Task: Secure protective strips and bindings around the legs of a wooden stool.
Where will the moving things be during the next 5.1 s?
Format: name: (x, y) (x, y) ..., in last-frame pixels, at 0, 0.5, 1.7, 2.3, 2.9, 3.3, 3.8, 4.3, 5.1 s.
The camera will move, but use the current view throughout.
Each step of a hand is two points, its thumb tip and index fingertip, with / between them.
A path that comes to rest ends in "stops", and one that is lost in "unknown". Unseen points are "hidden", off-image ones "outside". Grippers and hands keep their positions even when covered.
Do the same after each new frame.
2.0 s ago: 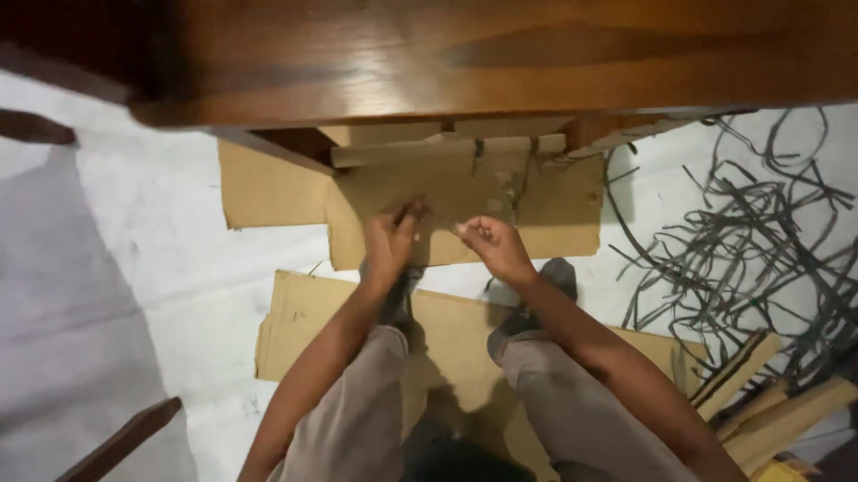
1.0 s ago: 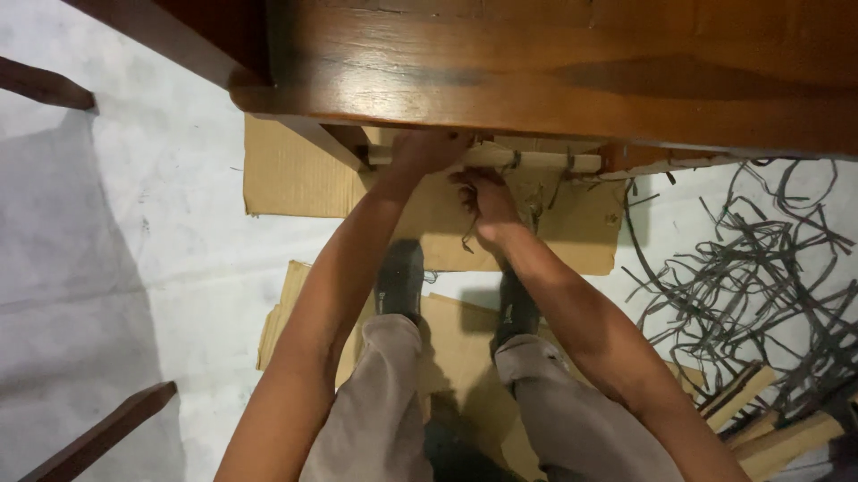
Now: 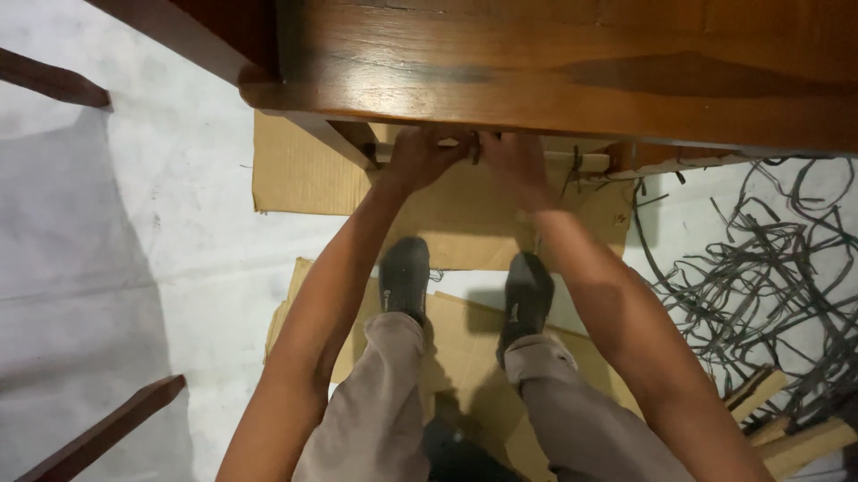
black rubber binding strip: (475, 150) (473, 151) (473, 171) (470, 165) (474, 157) stops
left hand: (469, 146)/(468, 138) (466, 147)/(466, 138) (475, 151)/(470, 140) (472, 160)/(478, 148) (471, 156)/(473, 150) (469, 152)/(471, 140) (475, 158)/(469, 140) (466, 142)/(464, 141) (460, 132)/(456, 121)
right hand: (479, 124)/(486, 110) (479, 153)/(484, 147) (473, 197)/(473, 189) (469, 192)/(469, 181) (487, 152)/(495, 146) (479, 162)/(479, 155) (483, 156)/(476, 163) (483, 170)/(489, 169) (480, 182)/(485, 176)

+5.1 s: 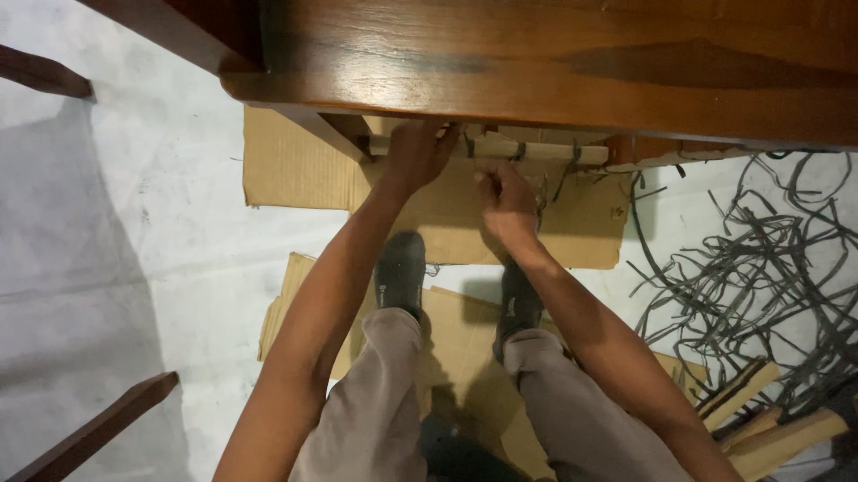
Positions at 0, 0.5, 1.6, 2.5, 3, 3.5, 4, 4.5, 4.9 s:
left hand: (458, 126)/(454, 114) (467, 140)/(458, 137) (461, 149)/(463, 135) (463, 150)/(461, 138) (459, 151)/(461, 140) (459, 150)/(460, 136) (460, 153)/(460, 137) (456, 150)/(459, 138) (453, 151)/(453, 145)
right hand: (479, 176)/(483, 171) (483, 168)/(479, 170) (470, 151)/(472, 142) (475, 146)/(482, 140) (474, 146)/(479, 139) (470, 154)/(473, 141) (471, 158)/(475, 146) (471, 156)/(472, 151) (468, 158)/(469, 151)

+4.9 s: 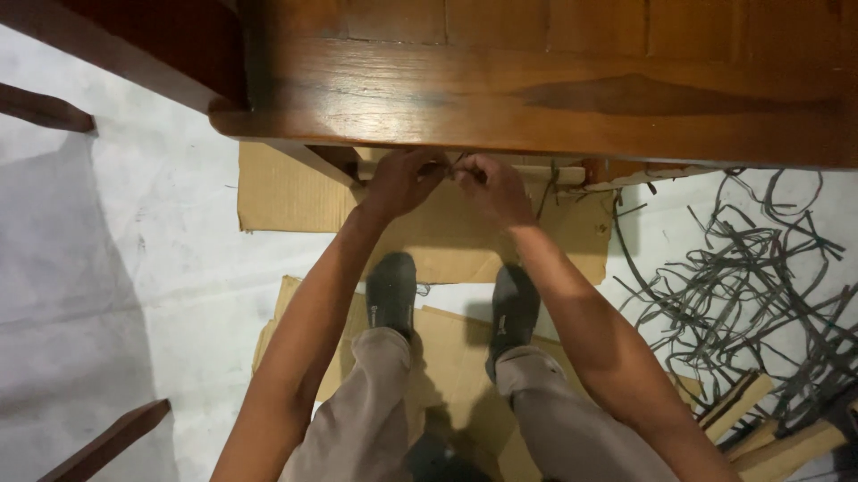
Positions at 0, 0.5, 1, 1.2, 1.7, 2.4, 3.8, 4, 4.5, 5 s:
left hand: (444, 170)/(444, 164) (444, 177)/(447, 164) (444, 178)/(445, 161) (443, 175)/(442, 161) (445, 177)/(440, 166) (447, 176)/(439, 166) (527, 289)/(541, 275) (526, 298)/(540, 282) (514, 309)/(526, 286) (504, 311)/(514, 288)
right hand: (459, 176)/(460, 170) (459, 178)/(460, 173) (459, 180)/(459, 171) (459, 182)/(461, 173) (463, 201)/(471, 197) (473, 202)/(473, 196) (595, 243)/(602, 232) (611, 252)/(622, 242) (668, 255)/(695, 245) (658, 268)/(674, 257)

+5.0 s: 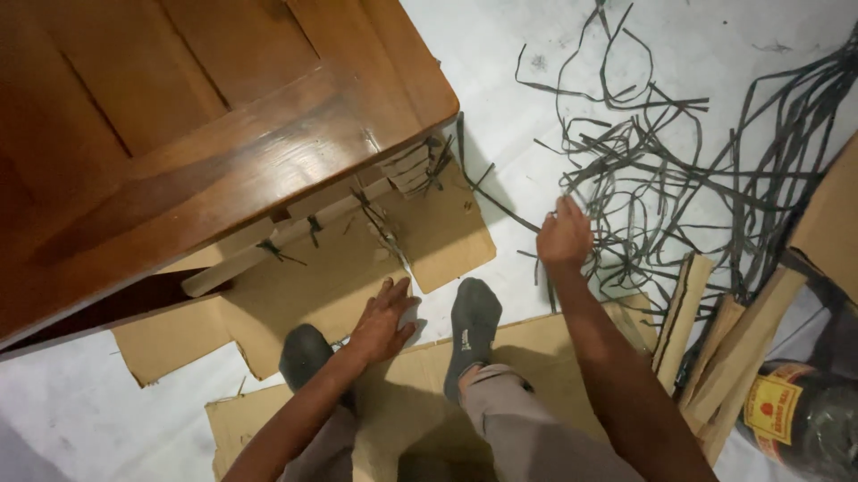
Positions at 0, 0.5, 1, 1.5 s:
black rubber binding strip: (568, 187) (495, 206) (441, 241) (411, 257)
left hand: (412, 328)/(416, 301) (414, 325)/(415, 301) (403, 291)/(407, 285) (381, 292)/(388, 287)
right hand: (549, 219)/(562, 201) (484, 237)/(486, 226) (426, 279)/(427, 263) (388, 323)/(386, 318)

